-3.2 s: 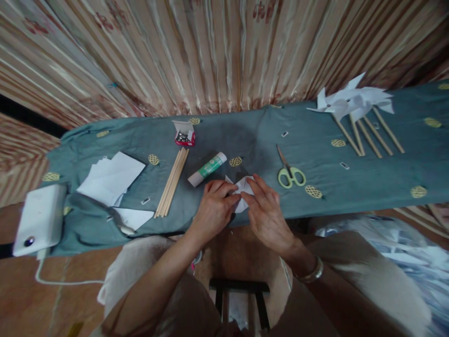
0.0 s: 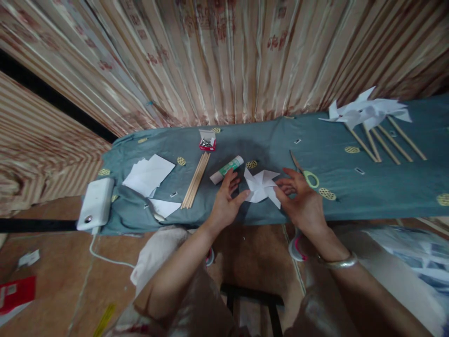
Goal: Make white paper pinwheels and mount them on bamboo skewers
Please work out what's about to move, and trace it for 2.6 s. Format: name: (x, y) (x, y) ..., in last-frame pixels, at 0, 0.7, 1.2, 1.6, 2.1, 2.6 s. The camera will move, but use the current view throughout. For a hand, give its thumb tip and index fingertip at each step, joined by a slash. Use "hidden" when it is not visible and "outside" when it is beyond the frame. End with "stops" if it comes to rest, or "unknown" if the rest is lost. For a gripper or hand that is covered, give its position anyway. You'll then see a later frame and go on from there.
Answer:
left hand: (250, 192)/(235, 169) (262, 192)/(259, 193) (261, 191)/(258, 191) (265, 195)/(260, 194) (264, 195)/(259, 195) (263, 192)/(258, 192)
right hand: (275, 186)/(281, 170) (275, 188)/(279, 170) (272, 194)/(278, 171) (264, 193)/(268, 180) (263, 193)/(266, 182) (260, 190)/(264, 182)

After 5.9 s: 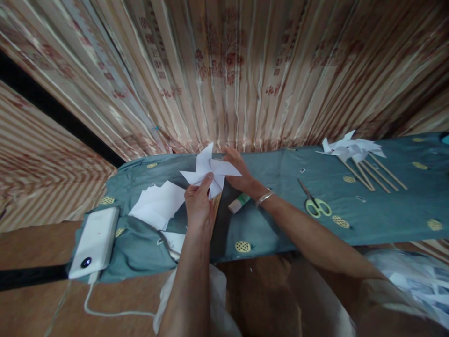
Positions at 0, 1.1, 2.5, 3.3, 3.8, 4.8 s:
white paper pinwheel: (211, 172) (253, 186) (270, 194) (276, 197) (279, 200) (278, 200)
left hand: (218, 173)/(212, 175) (256, 189)/(250, 187) (275, 197)/(268, 195) (279, 199)/(276, 197) (285, 202)/(278, 200) (286, 203)/(278, 201)

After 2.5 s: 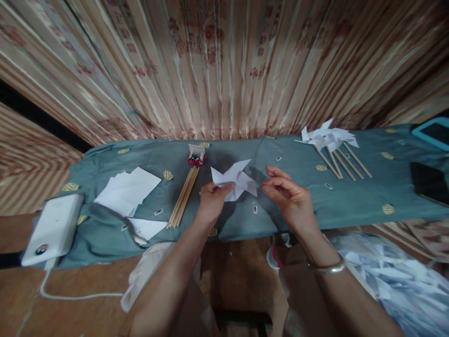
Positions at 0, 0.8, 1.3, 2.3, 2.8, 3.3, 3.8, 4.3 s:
white paper pinwheel: (235, 181) (240, 184) (243, 187) stops
left hand: (238, 183)/(234, 182) (243, 186)/(241, 184) (247, 189)/(243, 187) stops
right hand: (263, 188)/(263, 187) (248, 194)/(246, 194) stops

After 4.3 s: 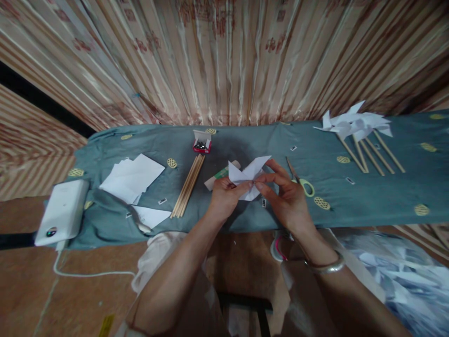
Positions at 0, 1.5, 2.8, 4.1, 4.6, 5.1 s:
right hand: (258, 183)/(256, 183) (255, 182)/(261, 171) (255, 188)/(256, 185) (252, 188)/(250, 183) stops

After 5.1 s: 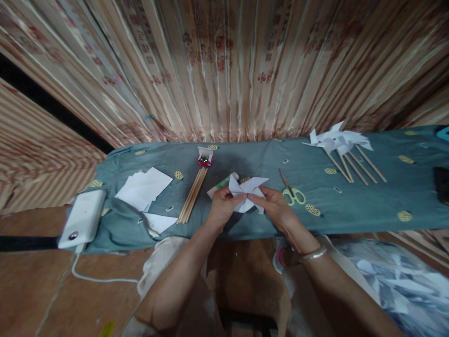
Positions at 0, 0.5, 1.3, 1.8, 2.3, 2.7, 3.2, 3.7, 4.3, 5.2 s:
white paper pinwheel: (247, 193) (248, 193) (252, 192) (254, 193) (254, 193) (255, 200) (252, 226) (255, 230) (256, 234) (258, 234)
bamboo skewer: hidden hidden hidden hidden hidden (208, 205) (236, 232) (248, 233) (246, 239) (248, 238)
small metal thumbtack: hidden (248, 194) (253, 193) (255, 194) (255, 194) (256, 201) hidden hidden hidden hidden
left hand: (250, 196)/(245, 191) (231, 183)/(236, 187) (199, 179)/(201, 177) (203, 181)/(205, 182) (201, 181)/(203, 181) (215, 192)/(214, 191) (248, 221)/(245, 219) (251, 230)/(252, 234) (249, 232)/(249, 245) (250, 233)/(250, 247)
right hand: (247, 195)/(245, 193) (249, 194)/(247, 191) (254, 194)/(252, 190) (257, 194)/(254, 190) (256, 195)/(253, 191) (257, 202)/(253, 196) (262, 227)/(256, 225) (274, 229)/(264, 229) stops

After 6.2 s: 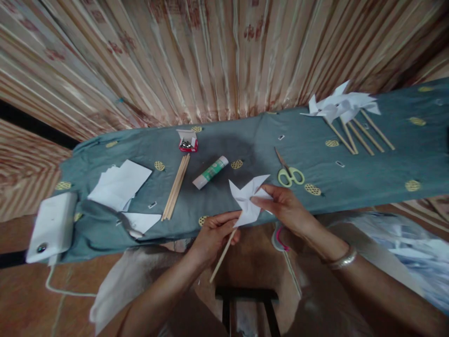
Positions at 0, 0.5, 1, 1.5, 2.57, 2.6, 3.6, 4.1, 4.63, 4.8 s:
white paper pinwheel: (249, 199) (245, 202) (235, 205) (234, 208) (235, 208) (235, 208) (235, 209) (235, 199) (235, 132) (236, 128)
bamboo skewer: (226, 249) (234, 256) (236, 258) (239, 259) (241, 261) (241, 262) (242, 261) (239, 257) (244, 189) (245, 180)
small metal thumbtack: hidden hidden hidden hidden hidden hidden hidden (236, 198) (235, 131) (236, 127)
left hand: (242, 220)/(247, 214) (246, 227)/(248, 219) (240, 232)/(242, 222) (244, 232)/(242, 227) (243, 236)/(243, 229) (243, 236)/(243, 229) (244, 232)/(244, 229) (242, 228)/(242, 222) (247, 161)/(243, 161) (246, 154)/(242, 154)
right hand: (249, 198)/(254, 204) (245, 205)/(250, 199) (237, 205)/(240, 202) (240, 205)/(240, 202) (238, 208)/(243, 200) (238, 208)/(243, 200) (234, 210)/(244, 202) (239, 159)/(240, 170) (260, 155)/(248, 167) (256, 163)/(247, 179)

